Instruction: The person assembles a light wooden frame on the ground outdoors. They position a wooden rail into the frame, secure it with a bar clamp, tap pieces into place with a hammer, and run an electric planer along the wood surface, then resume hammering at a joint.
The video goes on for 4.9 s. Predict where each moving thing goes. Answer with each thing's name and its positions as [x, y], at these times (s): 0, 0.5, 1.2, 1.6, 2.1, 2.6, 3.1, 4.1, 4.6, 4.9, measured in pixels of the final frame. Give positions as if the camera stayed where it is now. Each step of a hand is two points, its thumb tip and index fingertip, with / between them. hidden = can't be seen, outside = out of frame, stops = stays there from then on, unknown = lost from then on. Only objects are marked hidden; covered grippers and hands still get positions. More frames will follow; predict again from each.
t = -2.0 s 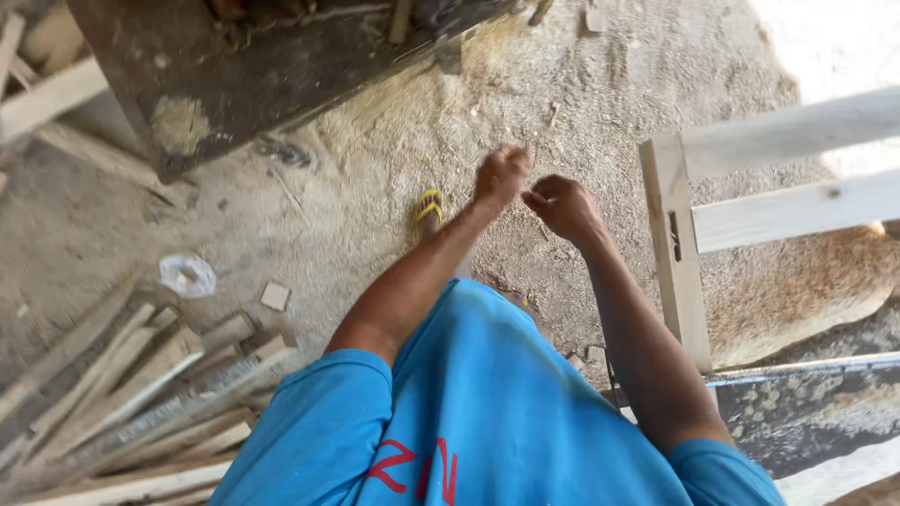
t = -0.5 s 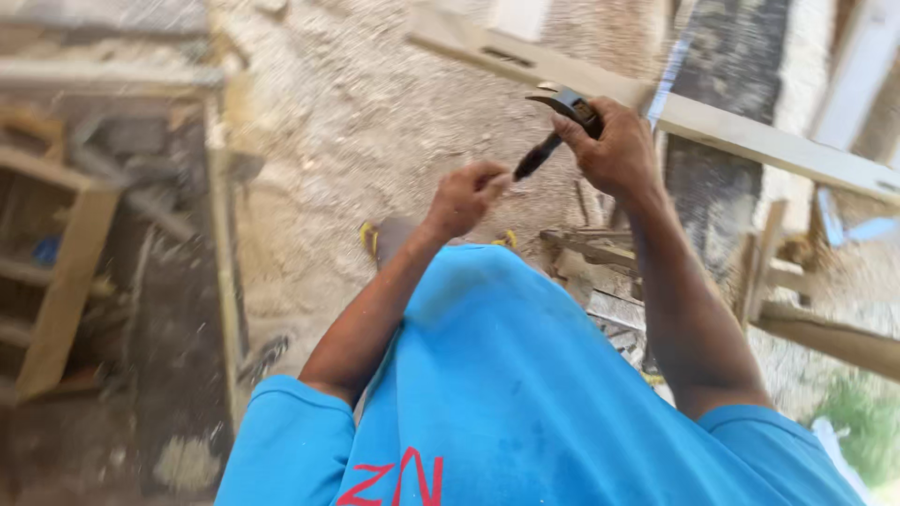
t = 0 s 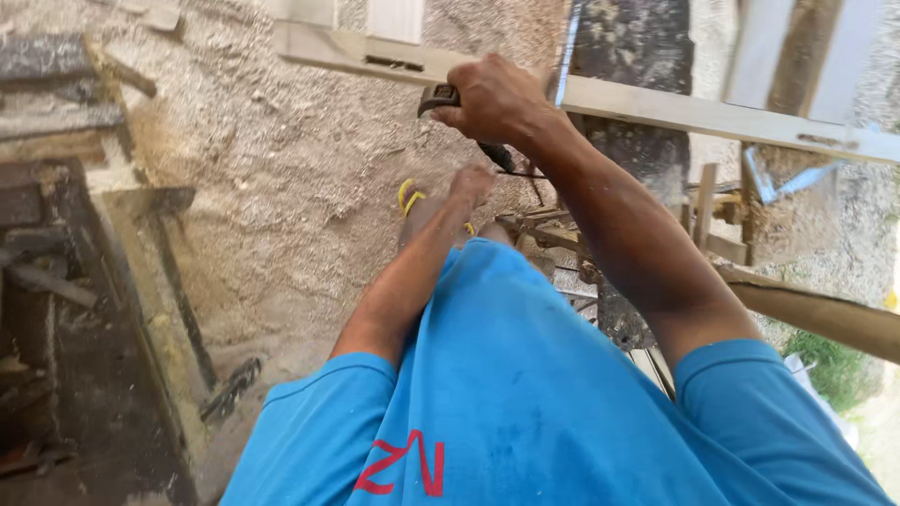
black claw hammer: [471, 124] [426, 155] [464, 174] [517, 199] [585, 205] [654, 194] [416, 131] [434, 151] [441, 157] [448, 161]
left hand: [502, 167]/[504, 170] [494, 148]/[496, 160] [501, 162]/[500, 161] [531, 190]/[526, 169] [553, 199]/[557, 182] [596, 204]/[591, 187] [481, 135]/[473, 125] [460, 132]/[455, 134] [489, 142]/[485, 146] [493, 146]/[487, 149]
right hand: [433, 117]/[454, 104] [388, 154]/[409, 149] [398, 164]/[408, 159] [557, 219]/[554, 196] [615, 209]/[615, 204] [684, 186]/[696, 174] [396, 126]/[396, 109] [377, 127]/[389, 133] [395, 141]/[408, 138] [397, 140]/[410, 140]

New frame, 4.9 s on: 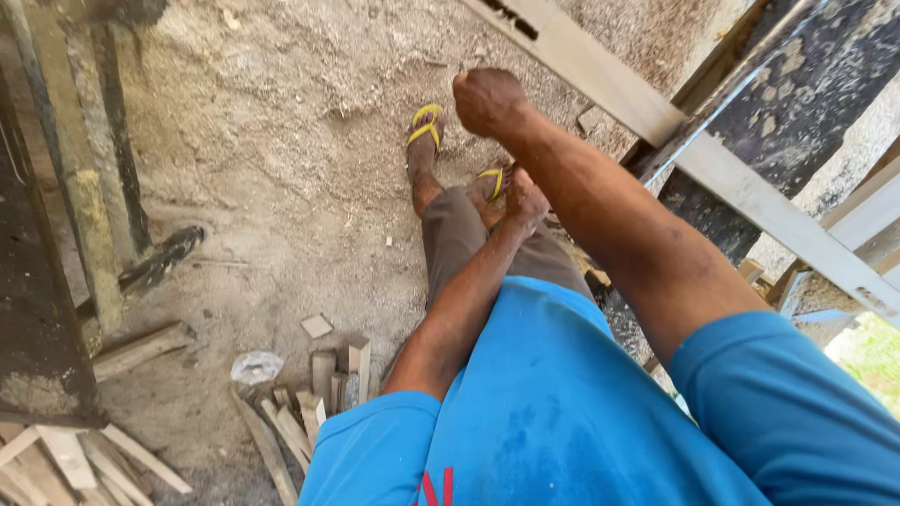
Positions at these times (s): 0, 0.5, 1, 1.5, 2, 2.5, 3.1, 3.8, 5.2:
black claw hammer: [503, 141] [544, 190] [629, 244] [649, 254] [708, 295] [732, 273] [737, 270] [733, 155] [471, 147]
left hand: [564, 149]/[553, 142] [581, 188]/[579, 173] [608, 231]/[628, 222] [616, 250]/[644, 236] [673, 169]/[717, 117] [644, 158]/[684, 115] [641, 157]/[680, 121] [634, 209]/[668, 162] [549, 154]/[538, 147]
right hand: [455, 87]/[471, 94] [583, 242]/[598, 198] [656, 268]/[663, 259] [664, 263]/[667, 251] [736, 297]/[732, 291] [751, 274]/[757, 277] [764, 260]/[768, 262] [699, 164]/[725, 131] [443, 122]/[452, 109]

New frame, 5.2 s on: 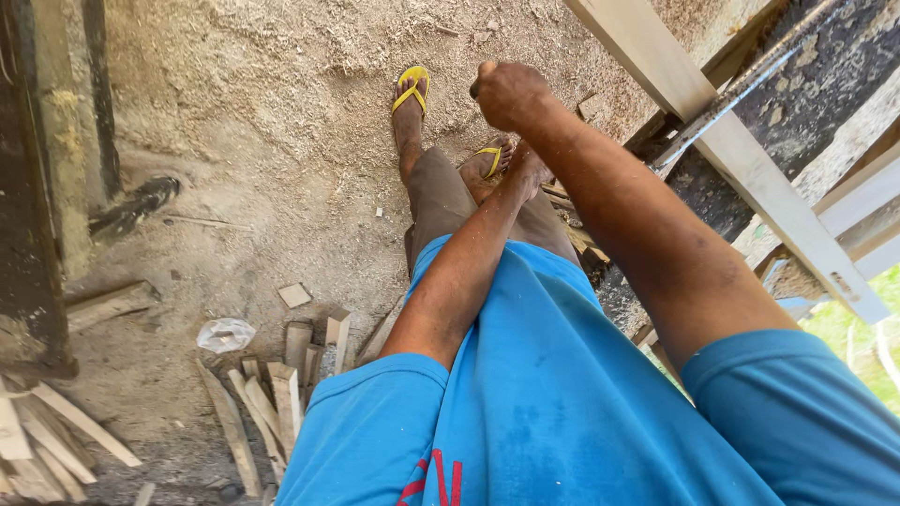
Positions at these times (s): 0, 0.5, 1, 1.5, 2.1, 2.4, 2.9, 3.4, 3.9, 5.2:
black claw hammer: [499, 112] [524, 143] [642, 261] [644, 251] [710, 281] [692, 185] [515, 124] [510, 101] [505, 112] [523, 118]
left hand: [577, 126]/[564, 119] [580, 163]/[575, 131] [624, 238]/[645, 237] [626, 245]/[641, 238] [681, 273]/[697, 259] [648, 216]/[650, 207] [537, 108]/[534, 102] [533, 83]/[525, 79] [530, 94]/[529, 95] [473, 65]/[465, 56]
right hand: [476, 83]/[485, 71] [547, 163]/[548, 138] [664, 281]/[678, 281] [662, 276]/[677, 267] [768, 309]/[773, 301] [705, 219]/[734, 208] [422, 95]/[432, 85] [425, 56]/[441, 41] [431, 62]/[444, 54] [465, 67]/[482, 81]

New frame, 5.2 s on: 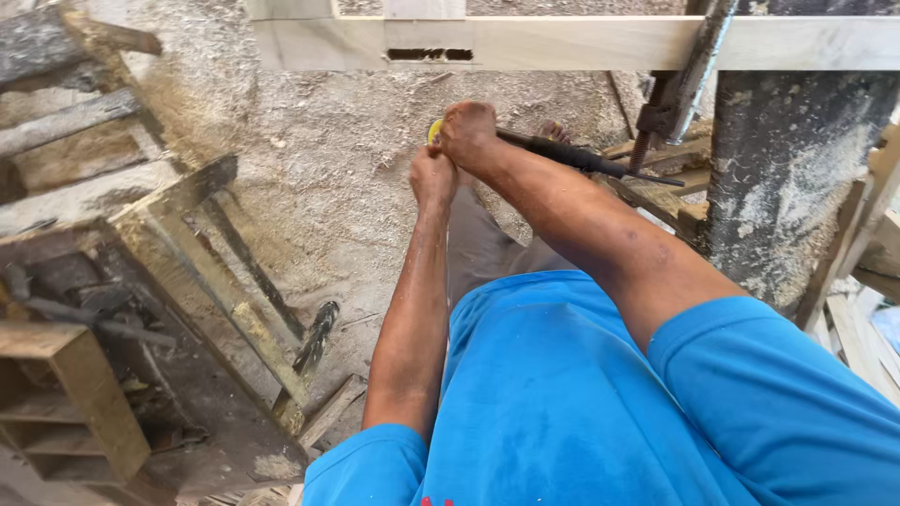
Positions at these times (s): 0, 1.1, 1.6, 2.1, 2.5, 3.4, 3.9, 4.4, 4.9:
black claw hammer: [517, 141] [597, 226] [642, 225] [710, 230] [777, 173] [813, 162] [881, 201] [771, 161] [738, 121]
left hand: [442, 137]/[436, 130] [469, 36]/[364, 41] [704, 121]/[630, 122] [683, 126]/[633, 114] [678, 122]/[633, 115] [717, 118]/[630, 85] [599, 94]/[571, 63] [495, 55]/outside [543, 66]/outside
right hand: [441, 137]/[464, 135] [590, 258]/[603, 210] [608, 271]/[632, 223] [723, 235]/[742, 224] [862, 184]/[846, 167] [863, 171]/[858, 148] outside [810, 121]/[798, 126] [775, 99]/[764, 92]

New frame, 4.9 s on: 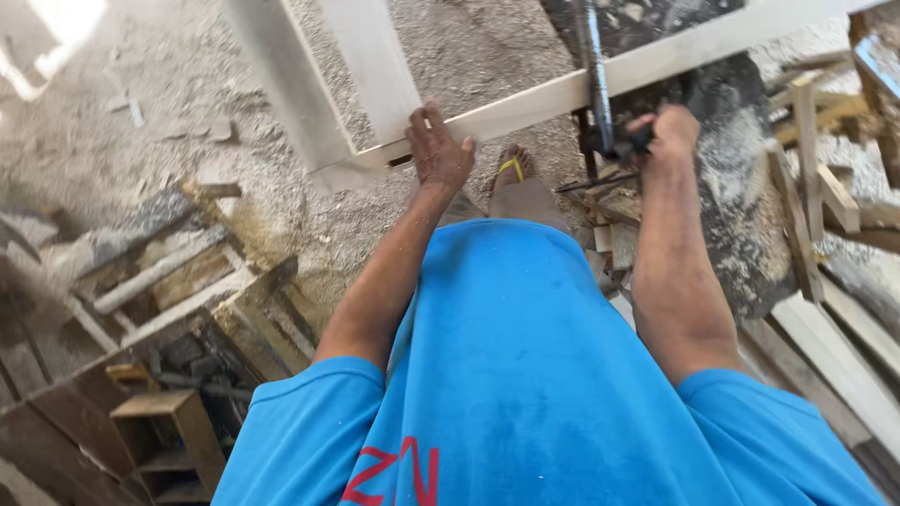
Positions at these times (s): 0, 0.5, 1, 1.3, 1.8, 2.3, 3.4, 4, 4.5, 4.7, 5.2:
black claw hammer: [647, 134] [658, 143] [496, 136] [495, 130] [493, 128] [502, 128] outside outside outside stops
left hand: [472, 138]/[429, 96] [378, 129]/[332, 91] [353, 161]/[335, 159] [348, 172]/[319, 161] [349, 169]/[331, 164] [349, 170]/[333, 169] outside outside outside outside outside
right hand: [667, 110]/[657, 108] [634, 129]/[646, 129] [479, 136]/[488, 137] [483, 132]/[489, 129] [476, 129]/[484, 128] [484, 127]/[491, 128] outside outside outside outside outside

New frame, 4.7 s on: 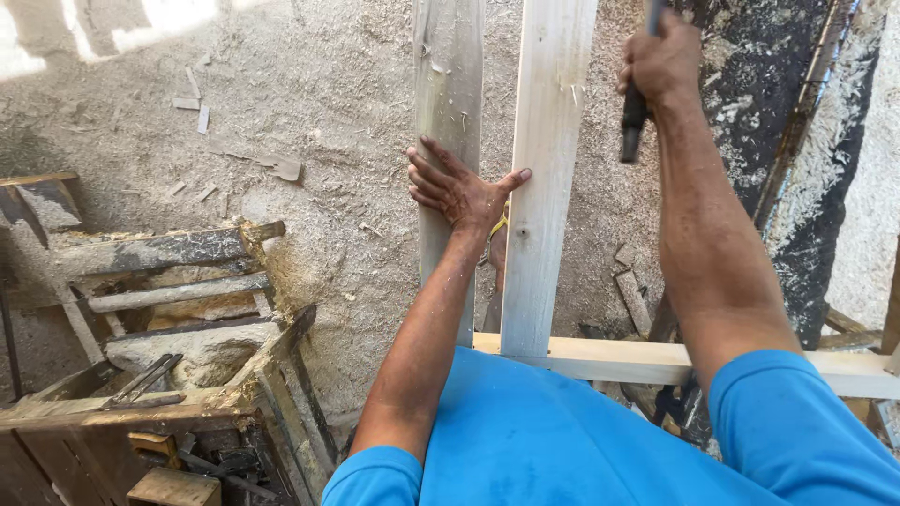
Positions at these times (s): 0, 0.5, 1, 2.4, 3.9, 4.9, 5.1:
black claw hammer: [645, 56] [650, 61] [545, 71] [511, 73] [220, 490] hidden hidden
left hand: [527, 177]/[420, 142] [532, 173]/[425, 139] [516, 187]/[425, 138] [497, 193]/[436, 152] [213, 486]/[208, 492] [261, 227]/[250, 199] [284, 158]/[281, 122]
right hand: [641, 42]/[647, 10] [636, 56]/[642, 33] [531, 59]/[551, 16] [503, 74]/[523, 38] outside/[211, 499] [270, 197]/[276, 181] [320, 128]/[327, 115]

